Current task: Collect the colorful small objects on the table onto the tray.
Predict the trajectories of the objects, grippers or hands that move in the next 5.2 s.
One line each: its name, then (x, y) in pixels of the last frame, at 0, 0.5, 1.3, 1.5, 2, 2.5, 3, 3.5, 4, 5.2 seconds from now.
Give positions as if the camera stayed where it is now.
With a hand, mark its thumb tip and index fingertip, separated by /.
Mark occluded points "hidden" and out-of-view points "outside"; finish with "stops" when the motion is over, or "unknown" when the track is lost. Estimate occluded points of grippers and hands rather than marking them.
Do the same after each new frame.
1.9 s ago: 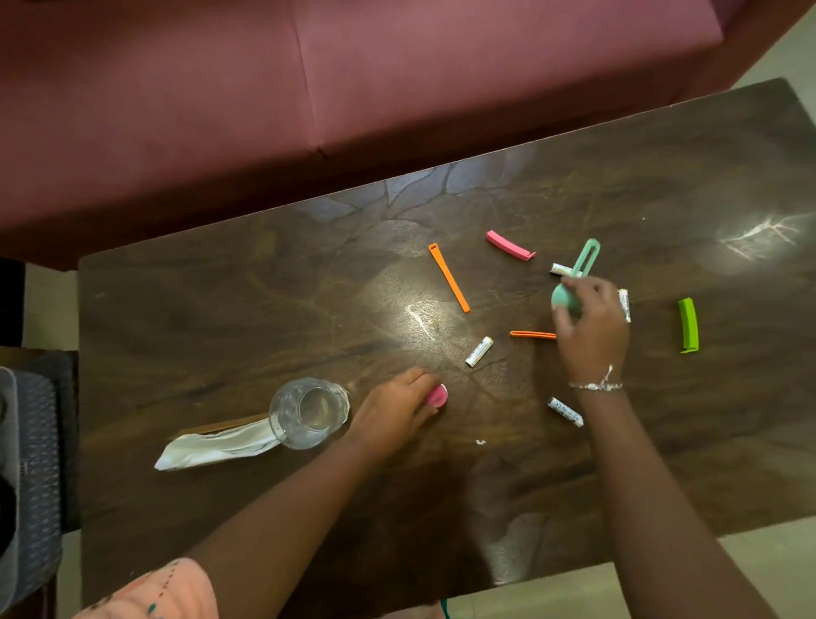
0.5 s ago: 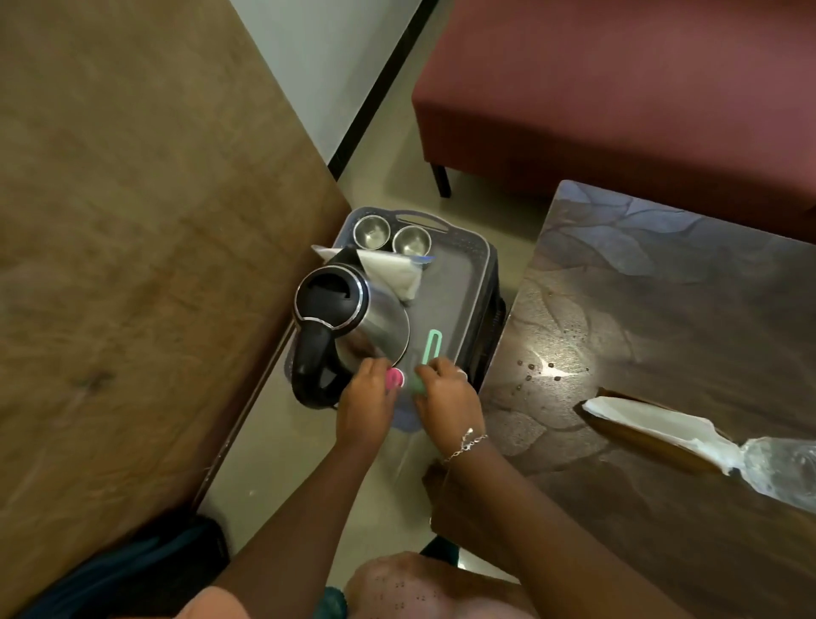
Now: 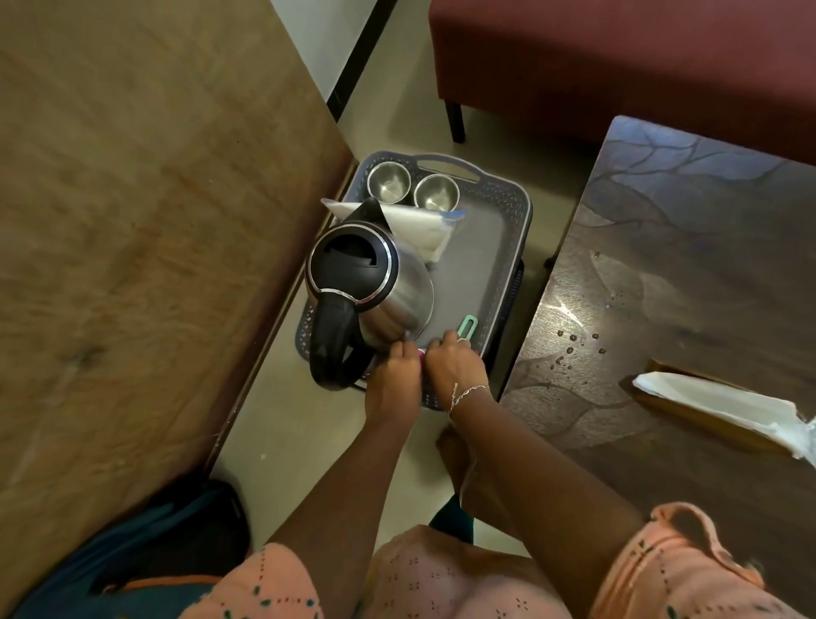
mint green measuring scoop: (464, 334) (462, 332) (451, 358) stops
pink bag clip: outside outside outside outside outside outside outside outside outside (499, 247)
lime green bag clip: outside outside outside outside outside outside outside outside outside (547, 284)
left hand: (411, 355)/(406, 339) (424, 354)/(412, 342) (758, 424)/(726, 346) outside outside outside outside outside outside (483, 254)/(487, 226)
right hand: (438, 351)/(439, 344) (441, 349)/(444, 344) (742, 426)/(798, 355) outside outside outside outside outside outside (549, 270)/(549, 254)

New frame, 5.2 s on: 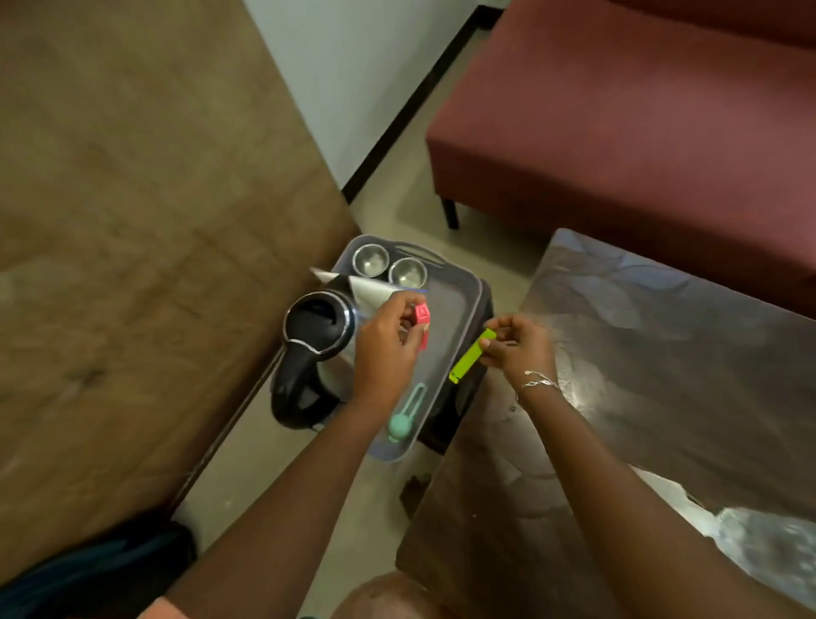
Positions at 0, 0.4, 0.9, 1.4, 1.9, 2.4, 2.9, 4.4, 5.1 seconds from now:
pink bag clip: (422, 322) (370, 379) (368, 410) (400, 388) (405, 382) (402, 385) (401, 392) stops
lime green bag clip: (472, 356) (405, 369) (394, 378) stops
left hand: (414, 326)/(417, 305) (372, 382)/(370, 373) (365, 422)/(362, 418) (386, 426)/(383, 414) (366, 420)/(361, 386) (374, 419)/(366, 388) (363, 419)/(357, 396) outside outside
right hand: (478, 345)/(477, 332) (415, 358)/(410, 352) (414, 359)/(411, 351) (404, 380)/(404, 376) (423, 363)/(412, 361) (419, 357)/(409, 353) (427, 360)/(413, 345) outside outside

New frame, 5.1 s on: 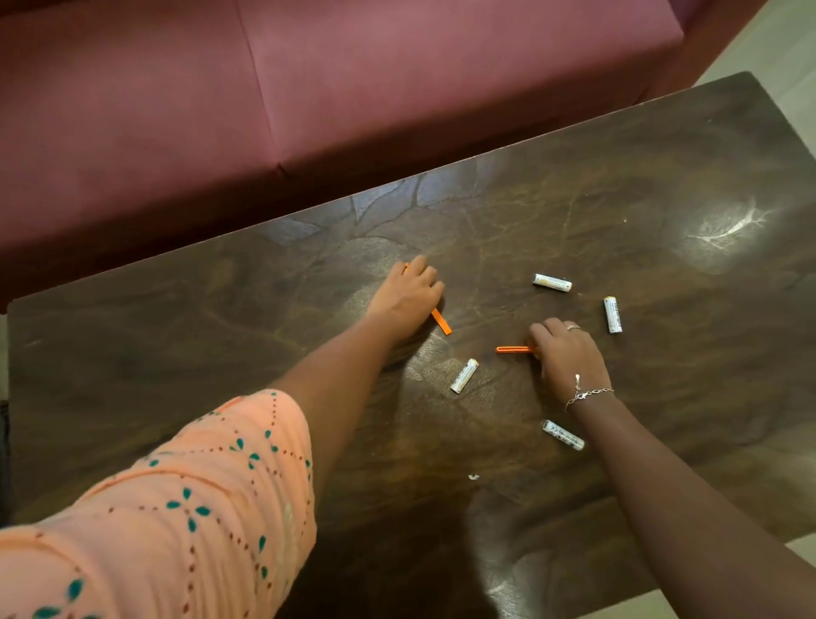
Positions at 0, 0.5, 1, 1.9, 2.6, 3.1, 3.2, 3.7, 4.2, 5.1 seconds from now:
long orange bag clip: (435, 315) (396, 302) (90, 398) outside outside outside stops
long orange bag clip: (524, 348) (493, 359) (156, 412) outside outside outside outside outside outside outside
left hand: (427, 292)/(430, 286) (382, 313)/(378, 313) (115, 390)/(108, 397) outside outside outside outside outside outside outside
right hand: (548, 350)/(541, 349) (489, 357)/(489, 346) (185, 402)/(166, 392) outside outside outside outside outside outside outside

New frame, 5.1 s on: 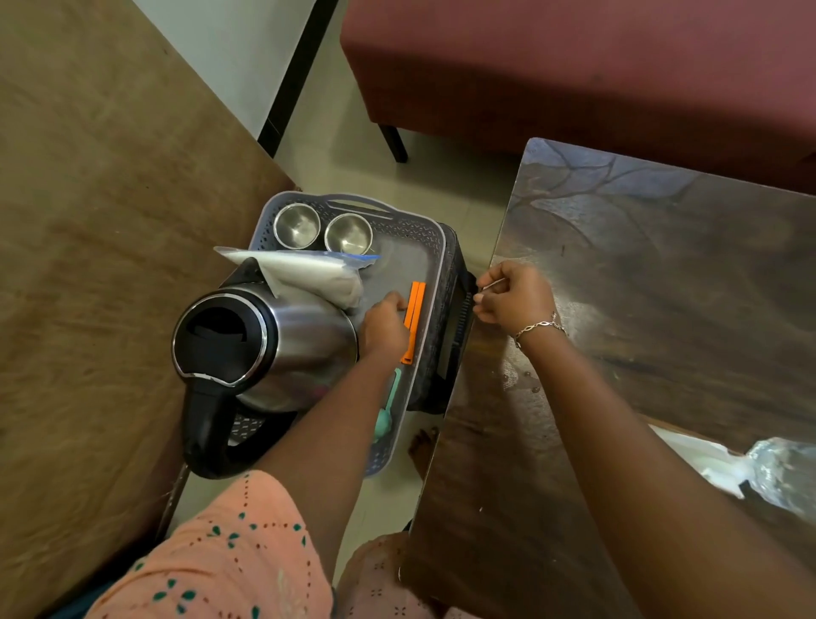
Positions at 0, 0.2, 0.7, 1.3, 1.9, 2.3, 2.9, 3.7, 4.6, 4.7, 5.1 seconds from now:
white battery: hidden hidden outside outside outside outside (667, 351) hidden (376, 337) stops
white battery: hidden hidden outside outside outside outside outside (547, 315) (380, 311) (376, 314) (377, 333)
left hand: (387, 323)/(404, 310) (397, 329)/(404, 306) (661, 347)/(649, 290) outside outside outside (664, 365)/(675, 348) (374, 390)/(374, 370) (371, 383)/(381, 343) stops
right hand: (486, 296)/(482, 290) (502, 294)/(503, 284) (720, 374)/(747, 311) outside outside outside outside (539, 328)/(539, 305) (389, 309)/(379, 304) (387, 311)/(379, 308) (389, 321)/(369, 325)

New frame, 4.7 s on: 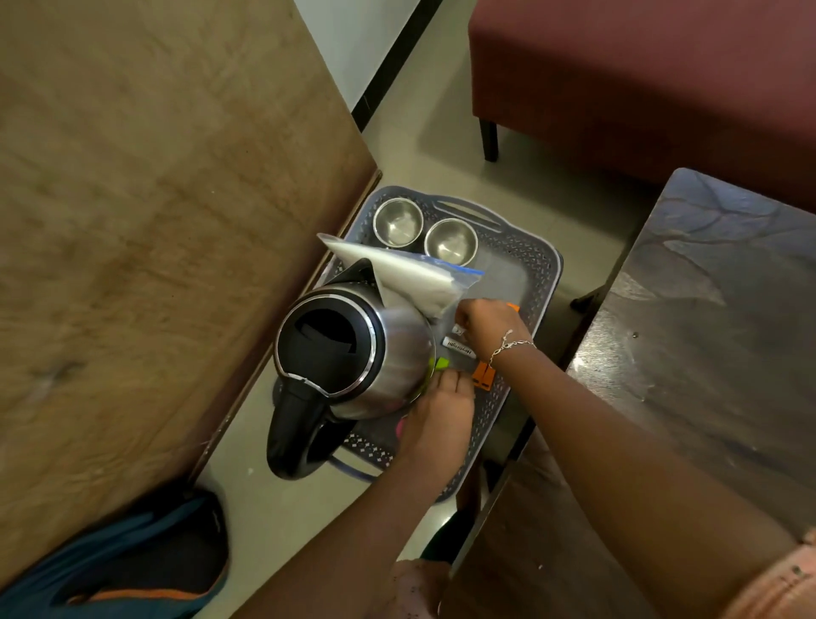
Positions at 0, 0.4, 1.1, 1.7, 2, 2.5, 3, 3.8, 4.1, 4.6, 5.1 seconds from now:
white battery: (459, 329) (455, 349) stops
white battery: outside outside outside outside outside outside outside outside outside (775, 451) (567, 375)
white battery: outside outside outside outside outside outside outside outside outside (735, 366) (624, 352)
left hand: (447, 402)/(463, 362) (447, 405)/(460, 363) (463, 370)/(469, 330) (702, 400)/(686, 320) outside outside outside outside outside (491, 329)/(495, 319) (468, 329)/(469, 326)
right hand: (472, 329)/(463, 323) (471, 340)/(448, 338) (552, 332)/(532, 299) outside outside outside outside outside outside (728, 392)/(711, 353) (609, 370)/(609, 344)

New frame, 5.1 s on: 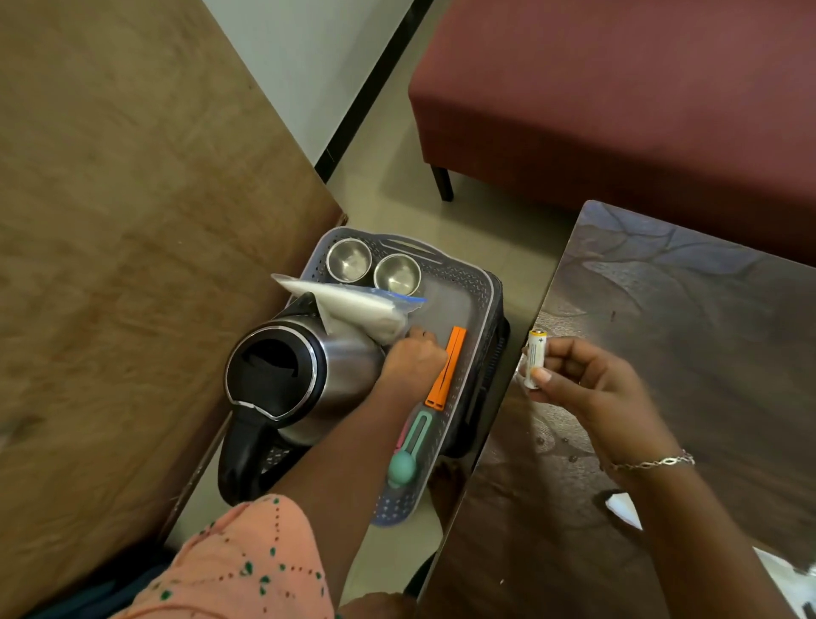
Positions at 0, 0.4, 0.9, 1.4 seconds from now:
white battery: (503, 386) (410, 359) stops
white battery: (535, 357) (466, 310) (418, 348) (417, 352)
left hand: (418, 352)/(421, 350) (408, 413)/(432, 386) (403, 435)/(413, 385) (399, 440)/(413, 390)
right hand: (527, 375)/(523, 352) (465, 320)/(463, 313) (441, 344)/(434, 343) (444, 344)/(426, 333)

